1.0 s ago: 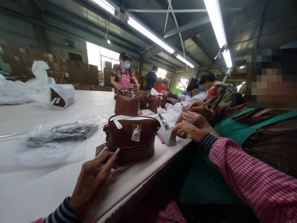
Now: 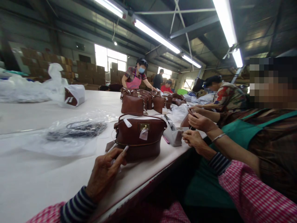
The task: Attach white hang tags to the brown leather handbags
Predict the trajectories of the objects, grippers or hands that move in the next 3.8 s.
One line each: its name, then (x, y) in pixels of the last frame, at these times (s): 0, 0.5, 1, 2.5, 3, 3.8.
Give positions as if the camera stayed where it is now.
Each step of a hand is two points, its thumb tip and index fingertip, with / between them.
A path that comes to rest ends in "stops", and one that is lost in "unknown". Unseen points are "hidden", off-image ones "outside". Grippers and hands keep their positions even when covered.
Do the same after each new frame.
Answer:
right hand: (182, 136)/(185, 137) (154, 156)/(160, 160) (126, 151)/(131, 158) (127, 151)/(127, 154) (129, 152)/(135, 160) (122, 149)/(119, 151)

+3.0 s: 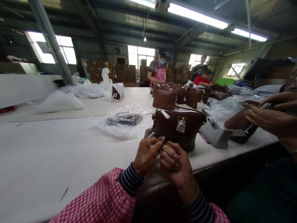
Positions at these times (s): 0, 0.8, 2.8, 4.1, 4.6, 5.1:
brown leather handbag: (178, 129) (178, 129) (170, 130) (204, 86) (197, 94) (192, 99)
left hand: (165, 140)/(164, 150) (164, 140)/(160, 152) (151, 132)/(155, 129) (165, 124)/(166, 125) (165, 133)/(169, 133) (165, 135)/(169, 135)
right hand: (169, 143)/(174, 152) (162, 139)/(158, 140) (185, 142)/(184, 128) (209, 77)/(215, 82) unknown

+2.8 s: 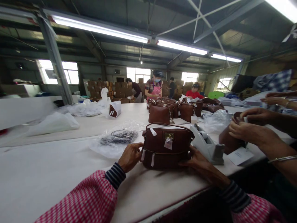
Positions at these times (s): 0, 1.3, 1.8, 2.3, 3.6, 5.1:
brown leather handbag: (166, 147) (194, 102) (190, 109) (186, 114) stops
brown leather handbag: (159, 115) (159, 115) (159, 115) (158, 115) (171, 156) (149, 154)
left hand: (144, 152)/(149, 148) (159, 142)/(161, 143) (160, 151)/(164, 151) (160, 153)/(165, 153) (159, 147)/(159, 141) (119, 140)/(135, 144)
right hand: (179, 161)/(177, 146) (195, 96)/(202, 100) unknown

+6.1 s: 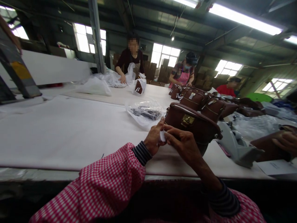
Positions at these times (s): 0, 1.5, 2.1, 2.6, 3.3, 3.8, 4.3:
white paper tag strip: (162, 136) (160, 136) (157, 140) (156, 142) (169, 137) (177, 139) (182, 142)
left hand: (164, 115)/(173, 130) (157, 114)/(159, 127) (157, 115)/(157, 127) (153, 116)/(154, 128) (167, 117)/(168, 132) (184, 139)/(178, 143) (186, 143)/(180, 147)
right hand: (167, 135)/(166, 141) (163, 140)/(162, 142) (158, 141)/(158, 144) (159, 146)/(159, 152) (180, 138)/(180, 143) (184, 136)/(180, 140) (186, 139)/(183, 146)

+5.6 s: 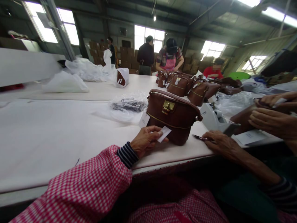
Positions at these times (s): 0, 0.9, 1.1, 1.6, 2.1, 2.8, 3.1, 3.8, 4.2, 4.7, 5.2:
white paper tag strip: (164, 134) (168, 138) (169, 139) (169, 138) (169, 139) (170, 142) (169, 142) (170, 142) (170, 148) stops
pink thread snips: (200, 138) (195, 158) (191, 156) (188, 157) (184, 154) (181, 150) (181, 150) (180, 148) stops
left hand: (165, 132)/(163, 133) (170, 136)/(170, 138) (172, 137)/(172, 140) (172, 135)/(173, 139) (171, 137)/(173, 140) (171, 139)/(173, 144) (173, 139)/(173, 145) (172, 139)/(172, 146) (173, 143)/(173, 148) stops
right hand: (206, 141)/(203, 141) (196, 146)/(187, 156) (187, 143)/(181, 155) (183, 143)/(179, 157) (181, 141)/(177, 155) (178, 139)/(176, 152) (179, 140)/(176, 153) (178, 141)/(175, 154) (175, 139)/(175, 155) stops

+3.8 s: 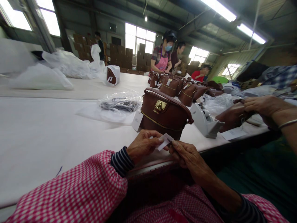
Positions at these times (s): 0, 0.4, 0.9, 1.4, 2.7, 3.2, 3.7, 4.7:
white paper tag strip: (165, 142) (166, 147) (166, 147) (166, 147) (166, 146) (166, 144) (168, 148) (160, 132)
pink thread snips: (174, 147) (172, 146) (172, 146) (173, 146) (181, 148) (199, 128) (194, 133) (194, 133)
left hand: (167, 138)/(167, 145) (168, 143)/(168, 148) (168, 144)/(168, 148) (169, 143)/(168, 147) (170, 143)/(170, 146) (169, 140)/(169, 143) (171, 144)/(168, 147) (162, 128)/(159, 134)
right hand: (173, 140)/(170, 153) (170, 138)/(170, 154) (170, 139)/(170, 155) (172, 140)/(169, 155) (179, 137)/(174, 149) (197, 128)/(198, 126) (191, 139)/(188, 142) (188, 123)/(189, 133)

